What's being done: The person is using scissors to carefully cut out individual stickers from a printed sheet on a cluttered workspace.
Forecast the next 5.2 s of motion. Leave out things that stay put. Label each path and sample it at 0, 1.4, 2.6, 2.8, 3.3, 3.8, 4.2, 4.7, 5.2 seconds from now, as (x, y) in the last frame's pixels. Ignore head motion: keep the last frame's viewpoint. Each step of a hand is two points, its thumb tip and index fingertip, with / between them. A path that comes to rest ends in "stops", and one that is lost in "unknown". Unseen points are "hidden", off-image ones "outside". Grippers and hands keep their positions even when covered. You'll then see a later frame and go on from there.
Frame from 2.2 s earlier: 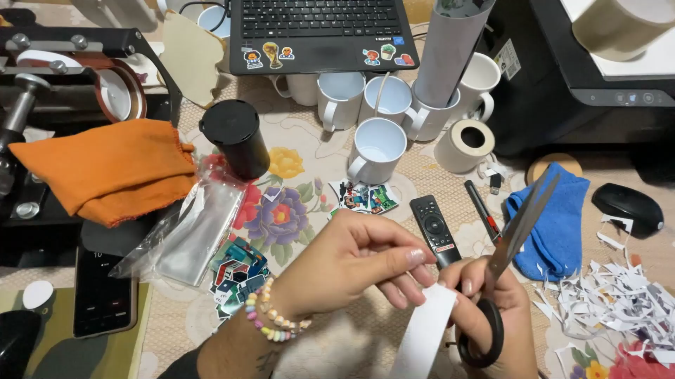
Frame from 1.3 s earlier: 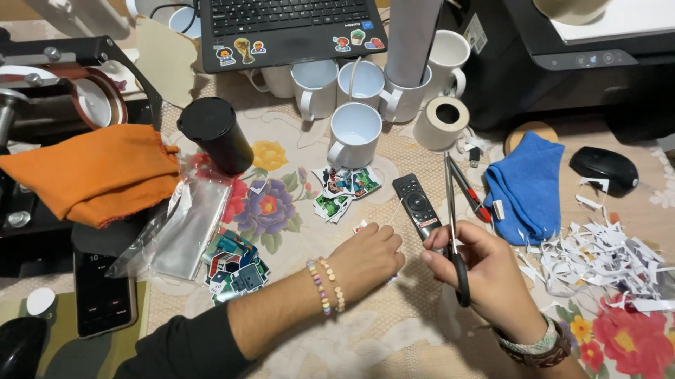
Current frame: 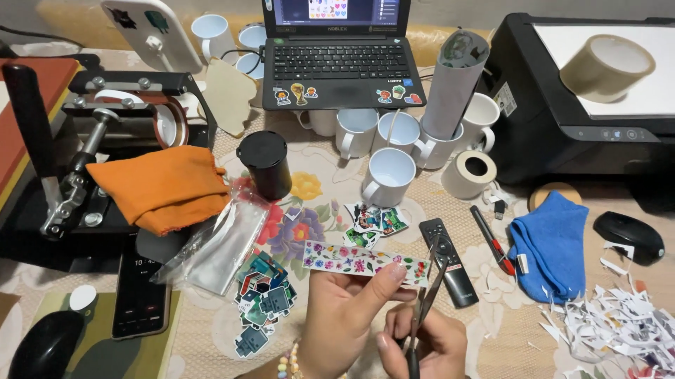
black-handled scissors: (419, 311) (416, 309) (479, 303) (443, 318) (405, 319) (406, 330) (466, 311) (427, 322) (381, 326)
floral sticker strip: (365, 263) (368, 270) (303, 275) (262, 298) (277, 262) (273, 270) (270, 277) (267, 285) (267, 285)
left hand: (399, 268)/(401, 262) (400, 269)/(393, 249) (313, 285)/(309, 300) (262, 312)/(257, 295) (262, 280)/(263, 276) (275, 236)/(287, 237) (303, 230)/(303, 234) (407, 288)/(412, 276) (371, 289)/(380, 301)
right hand: (378, 330)/(404, 343) (379, 323)/(400, 339) (447, 315)/(456, 315) (417, 336)/(427, 331) (382, 337)/(390, 333) (383, 347)/(391, 344) (434, 316)/(443, 310) (402, 334)/(406, 317) (379, 350)/(375, 313)

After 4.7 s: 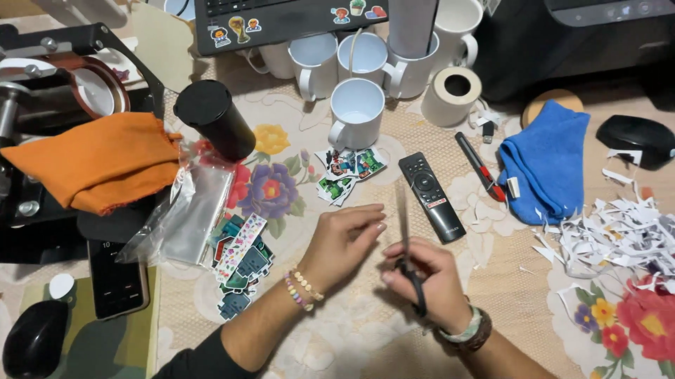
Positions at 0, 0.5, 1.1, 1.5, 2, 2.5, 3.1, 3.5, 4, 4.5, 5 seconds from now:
black-handled scissors: (407, 258) (361, 269) (339, 275) (334, 268) stops
thin white paper sliver: hidden hidden hidden (380, 215) (380, 215) (380, 215) (380, 215) (382, 219) (419, 205) hidden hidden
left hand: (382, 227)/(388, 215) (346, 234)/(357, 245) (348, 235)/(346, 258) (337, 225)/(343, 250) (333, 227)/(339, 251) (333, 231)/(336, 253) (336, 230)/(338, 253) stops
right hand: (382, 273)/(385, 257) (359, 293)/(355, 257) (371, 245)/(370, 236) (421, 213)/(409, 211) (404, 212)/(409, 208) (592, 215)/(594, 212) (590, 209)/(592, 207) (374, 232)/(390, 222) (415, 213)/(423, 215) outside (505, 217)/(512, 215)

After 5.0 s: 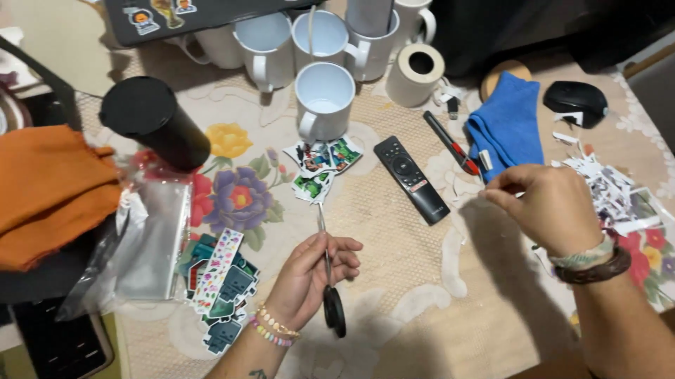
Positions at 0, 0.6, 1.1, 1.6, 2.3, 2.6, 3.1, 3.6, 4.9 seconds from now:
black-handled scissors: (329, 276) (309, 267) (339, 251) (354, 246) (352, 243) (352, 242) (351, 242) (369, 243) (400, 186)
green creeper sticker: (311, 186) (311, 186) (311, 186) (311, 186) (292, 173) (282, 166) (265, 154) (321, 205) (318, 228)
left hand: (324, 232)/(333, 257) (294, 220)/(311, 245) (325, 196)/(334, 204) (322, 167)/(295, 150) (300, 193)/(292, 161) (288, 182)/(275, 121) (261, 150)/(266, 147) (320, 196)/(314, 200) (337, 226)/(326, 223)
right hand: (485, 193)/(490, 190) (334, 279)/(325, 273) (332, 292)/(339, 238) (340, 271)/(344, 235) (340, 268)/(343, 235) (339, 269)/(344, 235) (339, 267)/(342, 232) (346, 266)/(358, 247) (359, 220)/(377, 189)

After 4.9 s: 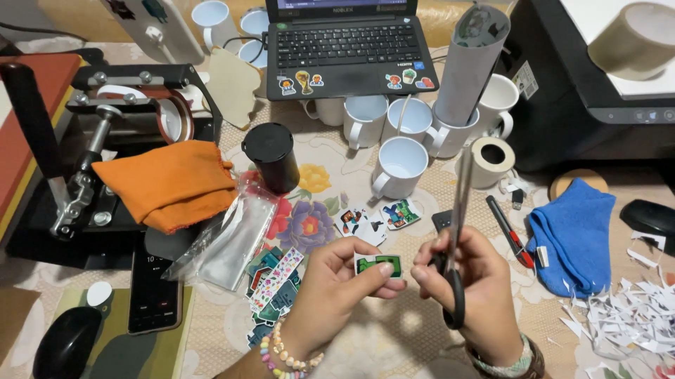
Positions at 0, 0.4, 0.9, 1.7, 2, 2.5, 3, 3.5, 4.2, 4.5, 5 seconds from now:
black-handled scissors: (455, 253) (506, 255) (462, 257) (530, 287) (455, 280) (453, 275) stops
green creeper sticker: (378, 266) (430, 254) (407, 249) (421, 240) (404, 233) (422, 244) (425, 245) (417, 243) (415, 242) (412, 243) (416, 248)
left hand: (393, 270)/(384, 266) (450, 260)/(447, 258) (407, 255)/(407, 255) (420, 243)/(420, 239) (413, 235)/(412, 232) (431, 243)/(416, 253) (434, 246)/(418, 258) (427, 243)/(414, 249) (425, 243)/(416, 246) (427, 243)/(419, 254) (431, 247)/(425, 258)
right hand: (413, 271)/(434, 250) (450, 265)/(485, 255) (452, 246)/(471, 238) (532, 371)/(483, 305) (404, 314)/(423, 287) (406, 296)/(428, 297) (410, 296)/(430, 297) (404, 297)/(424, 297) (405, 295)/(427, 301) stops

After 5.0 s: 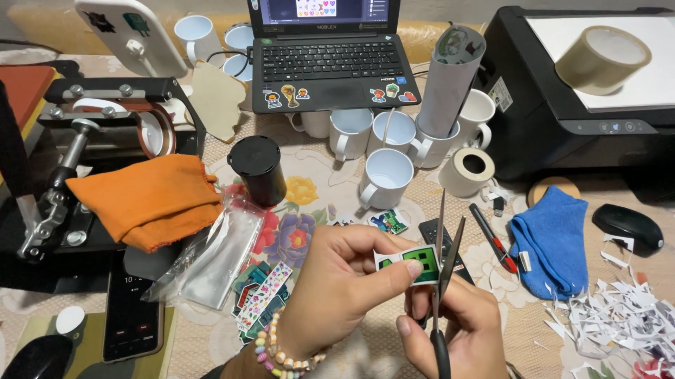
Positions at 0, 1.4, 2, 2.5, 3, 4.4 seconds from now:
black-handled scissors: (439, 291) (438, 292) (473, 288) (485, 282) (441, 289) (450, 291)
green creeper sticker: (408, 266) (407, 279) (405, 267) (425, 262) (416, 260) (426, 263)
left hand: (422, 264)/(417, 275) (420, 281)/(399, 291) (418, 274)/(406, 276) (440, 264)/(441, 266) (432, 255)/(414, 291) (440, 266)/(427, 278)
right hand: (398, 315)/(421, 321) (403, 319)/(405, 299) (424, 310)/(448, 313) (433, 293)/(454, 304) (403, 303)/(421, 308) (413, 301)/(426, 308)

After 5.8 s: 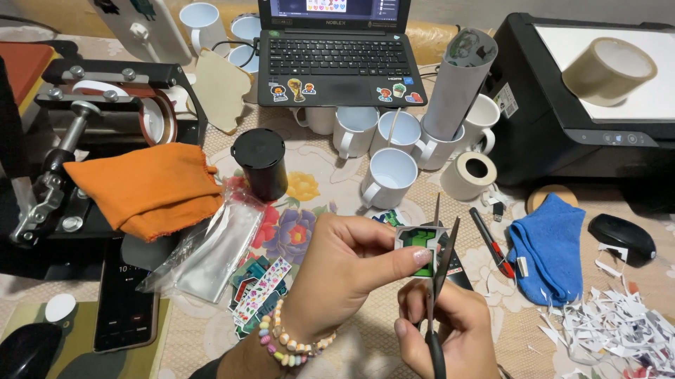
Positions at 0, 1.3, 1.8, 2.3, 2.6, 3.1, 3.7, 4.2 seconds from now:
black-handled scissors: (433, 292) (446, 287) (450, 287) (445, 287) (448, 298) (446, 317) stops
green creeper sticker: (418, 252) (438, 248) (441, 256) (433, 260) (429, 275) (429, 300) (431, 306) (436, 306)
left hand: (428, 254)/(384, 276) (442, 252)/(432, 281) (442, 259)/(433, 280) (434, 264)/(426, 276) (426, 280)/(421, 278) (424, 306)/(419, 300) (424, 310)/(421, 304) (432, 311)/(426, 302)
right hand: (395, 318)/(419, 325) (409, 306)/(427, 317) (410, 306)/(425, 310) (409, 311)/(428, 317) (418, 329)/(434, 337) (429, 359)/(461, 363) (433, 370)/(461, 369) (430, 370)/(465, 367)

